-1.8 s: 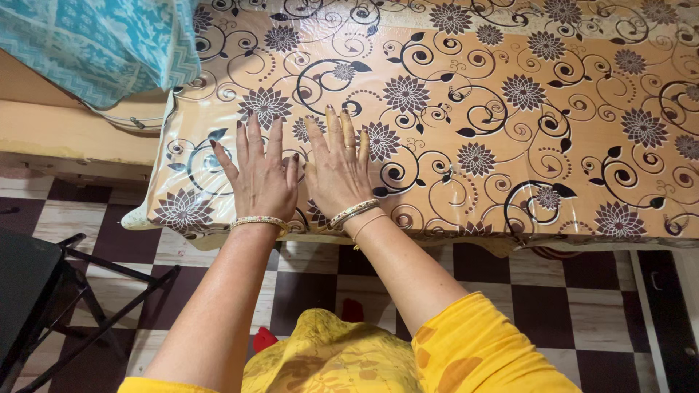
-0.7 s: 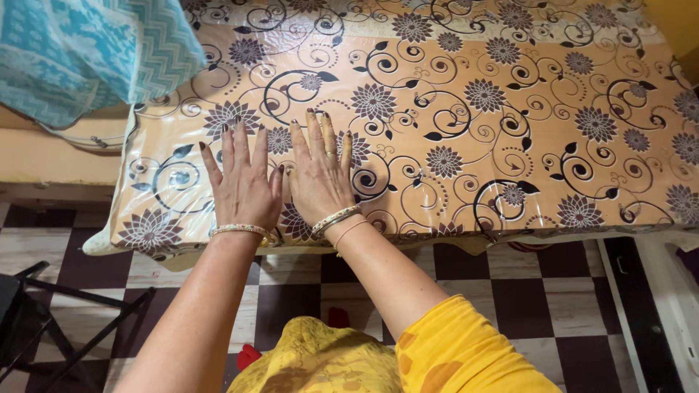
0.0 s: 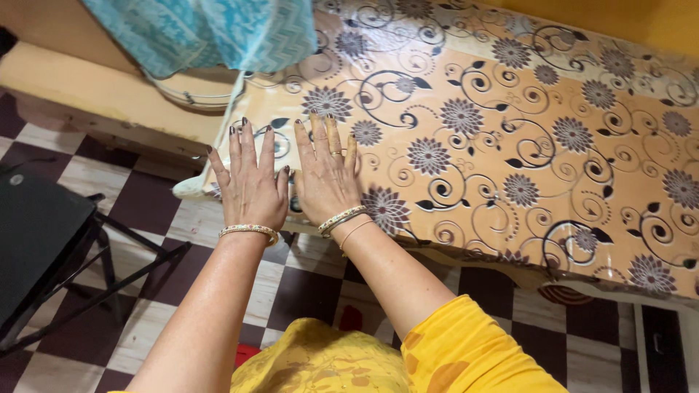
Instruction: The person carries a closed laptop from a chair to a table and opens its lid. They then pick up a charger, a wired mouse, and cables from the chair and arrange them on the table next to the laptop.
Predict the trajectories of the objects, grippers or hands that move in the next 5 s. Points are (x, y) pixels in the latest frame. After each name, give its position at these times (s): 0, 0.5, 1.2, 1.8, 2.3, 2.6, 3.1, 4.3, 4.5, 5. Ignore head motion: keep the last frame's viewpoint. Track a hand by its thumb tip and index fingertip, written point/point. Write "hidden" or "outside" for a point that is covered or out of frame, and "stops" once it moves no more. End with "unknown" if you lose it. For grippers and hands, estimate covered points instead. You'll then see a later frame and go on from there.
black HP laptop: (31, 242) (31, 242) (31, 242) (31, 242) (31, 242) (31, 242) (31, 242) (31, 242) (31, 242) outside
left hand: (286, 172)/(268, 129) (150, 203)/(113, 166) outside outside outside outside outside (14, 320)/outside (18, 319)/outside (25, 320)/outside
right hand: (298, 173)/(301, 123) (162, 206)/(144, 154) outside outside outside outside outside (17, 278)/(12, 249) (30, 273)/(23, 241) (41, 263)/(29, 223)

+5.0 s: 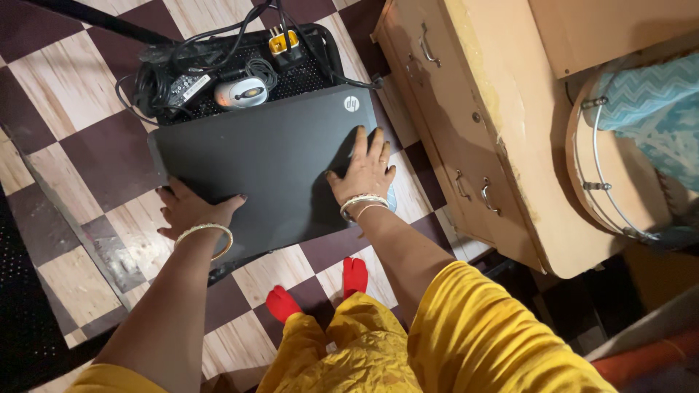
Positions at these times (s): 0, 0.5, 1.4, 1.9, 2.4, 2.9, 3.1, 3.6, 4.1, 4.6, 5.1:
black HP laptop: (269, 172) (267, 166) (263, 184) (277, 202) (307, 231) outside outside outside outside outside outside
left hand: (243, 200)/(167, 178) (237, 184)/(147, 184) (232, 199)/(161, 220) (242, 215)/(166, 234) (251, 216)/(147, 229) (291, 266)/(119, 267) (333, 295)/(143, 283) (485, 373)/(317, 271) outside/(662, 381) outside outside
right hand: (329, 178)/(365, 126) (330, 148)/(387, 122) (326, 158)/(375, 148) (339, 176)/(388, 167) (376, 184)/(427, 184) (498, 255)/(545, 231) (578, 311)/(617, 263) outside outside outside outside

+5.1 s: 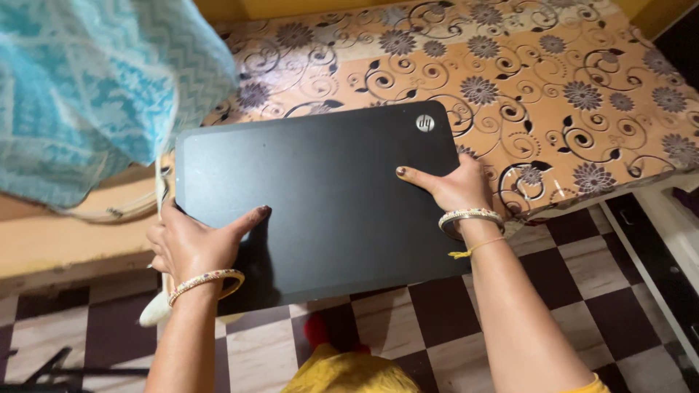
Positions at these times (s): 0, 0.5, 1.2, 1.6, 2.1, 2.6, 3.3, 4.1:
black HP laptop: (322, 204) (366, 147) (428, 97) (438, 87) (435, 90) (435, 90) (438, 89) (451, 85)
left hand: (264, 215)/(173, 203) (315, 147)/(251, 133) (392, 97)/(338, 95) (402, 83)/(350, 83) (400, 83)/(354, 89) (397, 86)/(351, 88) (397, 90)/(350, 90) (441, 145)/(424, 85)
right hand: (400, 175)/(427, 158) (434, 128)/(461, 125) (486, 71)/(497, 72) (489, 65)/(499, 66) (483, 67)/(494, 69) (482, 69)/(495, 71) (480, 65)/(512, 37) (470, 132)/(443, 85)

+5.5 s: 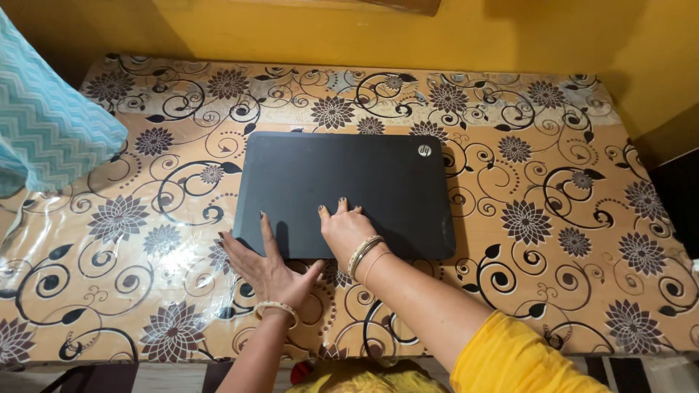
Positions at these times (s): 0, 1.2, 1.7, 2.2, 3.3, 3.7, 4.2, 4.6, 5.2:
left hand: (326, 263)/(259, 214) (323, 260)/(266, 216) (315, 260)/(249, 223) (317, 257)/(227, 231) (310, 253)/(220, 233) (316, 251)/(217, 237) (318, 252)/(247, 221) (317, 251)/(250, 225) (318, 249)/(251, 225)
right hand: (344, 259)/(325, 204) (345, 252)/(326, 204) (350, 249)/(324, 205) (350, 247)/(327, 212) (337, 237)/(325, 215) (340, 232)/(326, 221) (335, 218)/(322, 214) (333, 210)/(318, 206) (331, 190)/(319, 190)

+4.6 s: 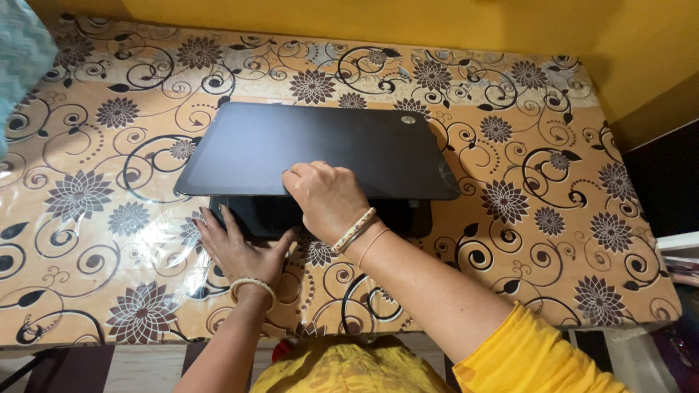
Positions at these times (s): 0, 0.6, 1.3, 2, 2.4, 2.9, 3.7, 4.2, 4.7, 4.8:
black HP laptop: (319, 164) (322, 164) (320, 163) (317, 163) (315, 162) (315, 161) (311, 154) (313, 145) (311, 138) (314, 140)
left hand: (295, 233)/(220, 206) (296, 231)/(222, 206) (293, 231)/(221, 206) (291, 230)/(225, 192) (289, 231)/(225, 190) (289, 232)/(223, 189) (291, 233)/(208, 184) (293, 232)/(207, 184) unknown
right hand: (312, 192)/(296, 188) (310, 170)/(297, 170) (306, 143)/(294, 144) (302, 111)/(277, 108) (301, 96)/(276, 91) (289, 101)/(277, 86) (271, 76)/(269, 65) (272, 59)/(270, 47) (271, 49)/(269, 37) (272, 47)/(270, 35)

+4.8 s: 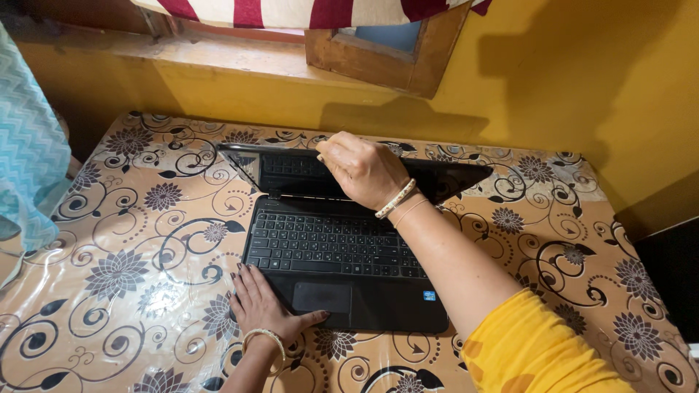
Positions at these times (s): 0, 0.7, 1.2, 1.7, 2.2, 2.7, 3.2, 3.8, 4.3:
black HP laptop: (348, 229) (348, 223) (347, 220) stops
right hand: (322, 159)/(320, 150) (321, 143)/(320, 136) (320, 131)/(319, 124) (320, 123)/(319, 116) (322, 113)/(322, 108) (321, 106)/(323, 103) (323, 100)/(324, 97) stops

